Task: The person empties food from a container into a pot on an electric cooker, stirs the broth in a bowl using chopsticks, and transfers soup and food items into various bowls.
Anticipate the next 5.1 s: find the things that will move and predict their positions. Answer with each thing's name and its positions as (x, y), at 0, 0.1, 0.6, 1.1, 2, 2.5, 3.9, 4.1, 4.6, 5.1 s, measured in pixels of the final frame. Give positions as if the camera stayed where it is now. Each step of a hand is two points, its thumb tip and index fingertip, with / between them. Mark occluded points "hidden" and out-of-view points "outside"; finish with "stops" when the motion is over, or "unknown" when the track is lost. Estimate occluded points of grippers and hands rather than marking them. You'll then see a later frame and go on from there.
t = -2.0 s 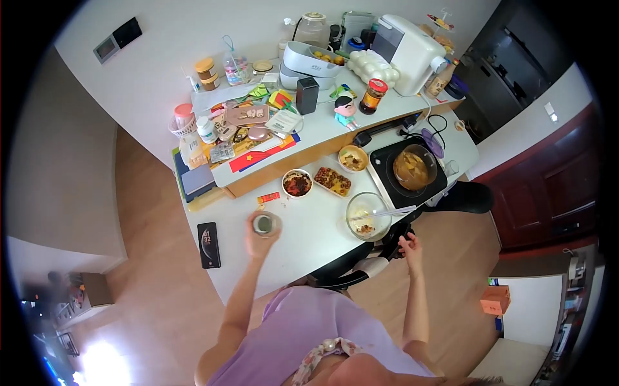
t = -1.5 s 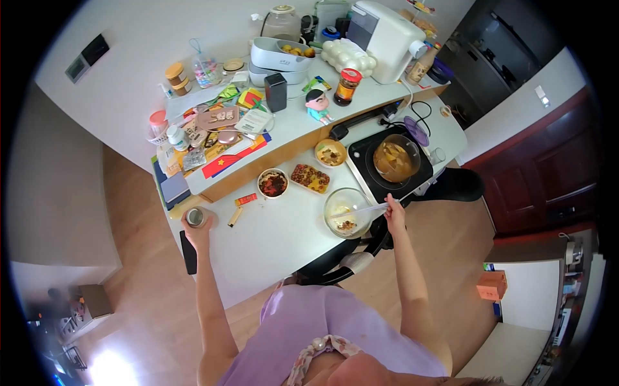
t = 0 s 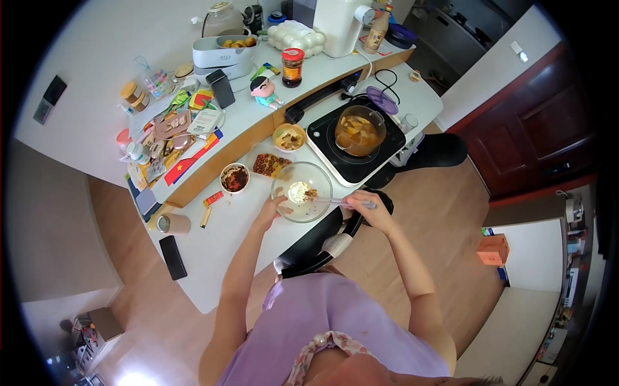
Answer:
clear glass bowl: (301, 192) (290, 187) (237, 200) (249, 195) (266, 176) (268, 176) (268, 164) stops
pair of lavender chopsticks: (340, 202) (338, 190) (303, 164) (320, 178) (301, 179) (298, 177) (307, 156) (314, 161) (310, 156) (305, 154)
clear rectangular food container: (270, 165) (270, 165) (270, 165) (288, 182) (293, 186) stops
left hand: (283, 197)/(281, 189) (272, 196)/(268, 186) (229, 218)/(223, 210) (240, 212)/(231, 200) (247, 182)/(235, 165) (249, 181)/(237, 163) (249, 169)/(240, 148) stops
right hand: (350, 201)/(346, 203) (349, 182)/(342, 190) (311, 151)/(309, 160) (325, 164)/(326, 175) (304, 174)/(305, 178) (300, 174)/(301, 179) (311, 149)/(308, 154) (317, 150)/(314, 156) (314, 147)/(311, 154) (313, 146)/(309, 151)

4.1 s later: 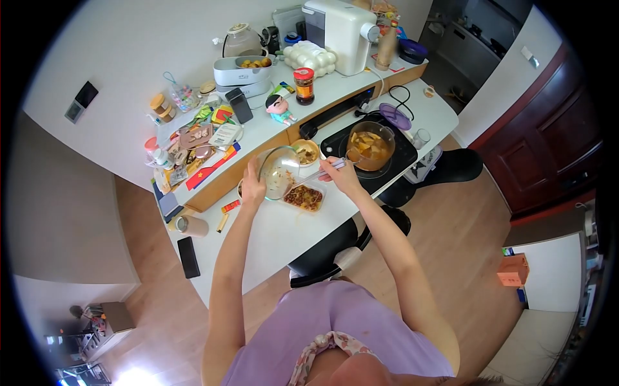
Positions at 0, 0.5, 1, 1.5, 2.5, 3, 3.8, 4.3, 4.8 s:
clear glass bowl: (279, 173) (278, 174) (278, 174) (277, 173) (279, 173) (260, 191) (253, 231) stops
pair of lavender chopsticks: (319, 173) (316, 167) (311, 165) (319, 171) (331, 179) (340, 188) (346, 201) (338, 201) (341, 209)
left hand: (261, 177)/(254, 157) (260, 178)/(253, 156) (260, 178)/(254, 155) (258, 178)/(252, 155) (260, 176)/(256, 154) (241, 199)/(233, 187) (246, 245)/(240, 243) (266, 201)/(262, 197) (285, 187)/(283, 192)
right hand: (322, 162)/(319, 168) (319, 159)/(316, 166) (318, 158)/(315, 163) (325, 162)/(321, 167) (338, 170)/(334, 176) (350, 184)/(345, 189) (358, 197)/(352, 201) (346, 198)/(343, 202) (346, 212)/(346, 214)

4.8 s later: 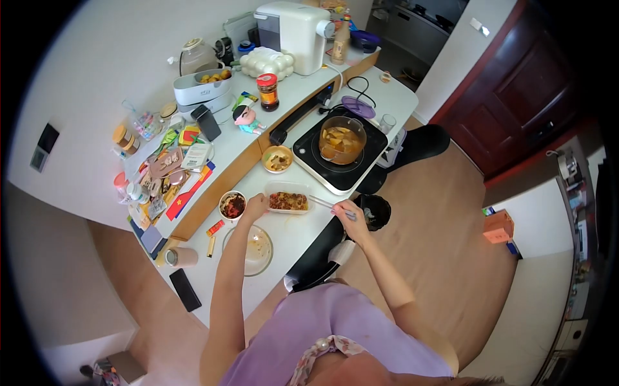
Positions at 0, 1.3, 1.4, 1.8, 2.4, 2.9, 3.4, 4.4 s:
pair of lavender chopsticks: (332, 207) (394, 141) (394, 136) (383, 128) (379, 128) (375, 133) (375, 134) (375, 138)
clear rectangular food container: (287, 200) (345, 131) (347, 124) (344, 114) (342, 108) (344, 106) (345, 105) (349, 107)
left hand: (268, 197)/(266, 203) (327, 127)/(321, 132) (329, 118)/(323, 123) (329, 106)/(323, 108) (330, 99)/(324, 103) (333, 94)/(326, 98) (336, 95)/(331, 97) (341, 95)/(336, 97)
right hand: (337, 208)/(337, 210) (399, 148)/(394, 144) (398, 142)/(394, 139) (387, 131)/(382, 129) (384, 134)/(379, 131) (380, 140)/(376, 135) stops

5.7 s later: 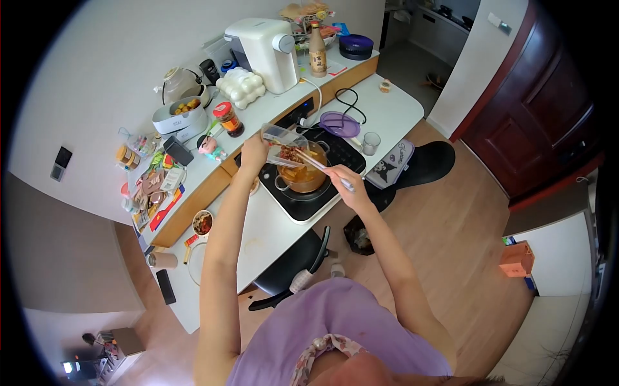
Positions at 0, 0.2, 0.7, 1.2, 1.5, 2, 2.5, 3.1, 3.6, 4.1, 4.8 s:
pair of lavender chopsticks: (323, 168) (326, 165) (315, 179) (317, 181) (316, 181) (312, 183) (318, 176) (319, 179) (341, 156) (317, 154) (312, 150)
clear rectangular food container: (284, 147) (284, 145) (295, 137) (302, 141) (301, 141) (297, 144) (289, 144) (275, 203) (252, 232) (258, 226) (258, 226)
left hand: (266, 137)/(263, 140) (264, 136)/(261, 139) (285, 126)/(282, 127) (298, 124)/(295, 127) (297, 125)/(294, 127) (298, 124)/(294, 126) (275, 132)/(271, 135) (256, 227)/(263, 232) (243, 253)/(249, 254) (247, 245)/(245, 248) (286, 177)/(283, 184)
right hand: (331, 175)/(328, 171) (331, 174)/(328, 169) (317, 190)/(314, 182) (319, 192)/(317, 183) (317, 192)/(315, 183) (313, 192)/(311, 183) (323, 186)/(320, 180) (341, 159)/(331, 173) (374, 146)/(359, 151) (314, 145)/(322, 151) (317, 149)/(317, 150)

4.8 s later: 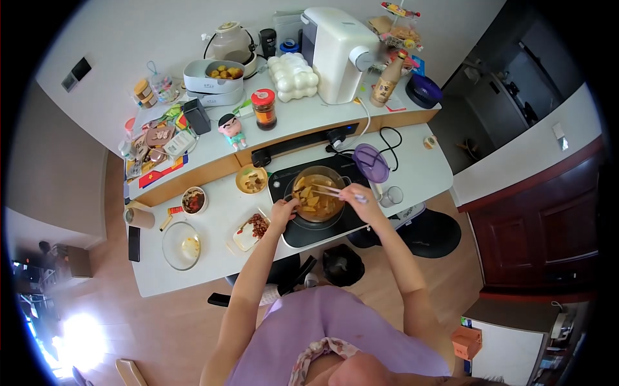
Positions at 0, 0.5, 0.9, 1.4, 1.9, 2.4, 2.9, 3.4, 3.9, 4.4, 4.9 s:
pair of lavender chopsticks: (339, 193) (348, 200) (315, 233) (277, 271) (278, 275) (285, 277) (277, 267) (256, 244) (257, 243) (260, 269) (266, 260)
amber glass pot: (318, 194) (310, 207) (282, 236) (257, 268) (261, 268) (267, 266) (265, 266) (262, 265) stops
left hand: (298, 201)/(292, 205) (286, 214)/(284, 218) (254, 247)/(259, 253) (229, 279)/(234, 286) (232, 277)/(239, 281) (236, 272)/(246, 273) (235, 273)/(246, 277) (234, 272)/(241, 274) (234, 271)/(242, 275) (233, 268)/(239, 270) (232, 266)/(238, 266)
right hand: (344, 195)/(344, 195) (351, 191)/(351, 198) (320, 227)/(320, 233) (280, 264)/(281, 272) (286, 267)/(281, 275) (298, 271)/(291, 277) (293, 261)/(285, 267) (269, 234)/(265, 243) (260, 226)/(262, 239) (260, 271)/(263, 272) (277, 256)/(272, 262)

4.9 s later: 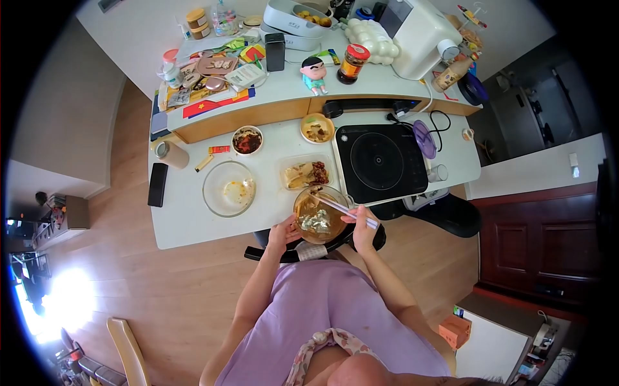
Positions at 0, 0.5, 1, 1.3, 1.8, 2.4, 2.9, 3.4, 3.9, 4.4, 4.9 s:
pair of lavender chopsticks: (345, 210) (347, 189) (353, 205) (336, 214) (350, 211) (341, 180) (359, 201) (342, 208) (345, 205) (346, 174) (332, 209)
right hand: (361, 206)/(350, 213) (361, 180)/(350, 188) (359, 196)/(357, 204) (338, 213)/(336, 216) (367, 207)/(356, 213) (357, 175)/(348, 180) (369, 194)/(365, 202) (348, 200)/(343, 209) (369, 195)/(358, 203) (358, 163)/(347, 171) (343, 199)/(337, 207)

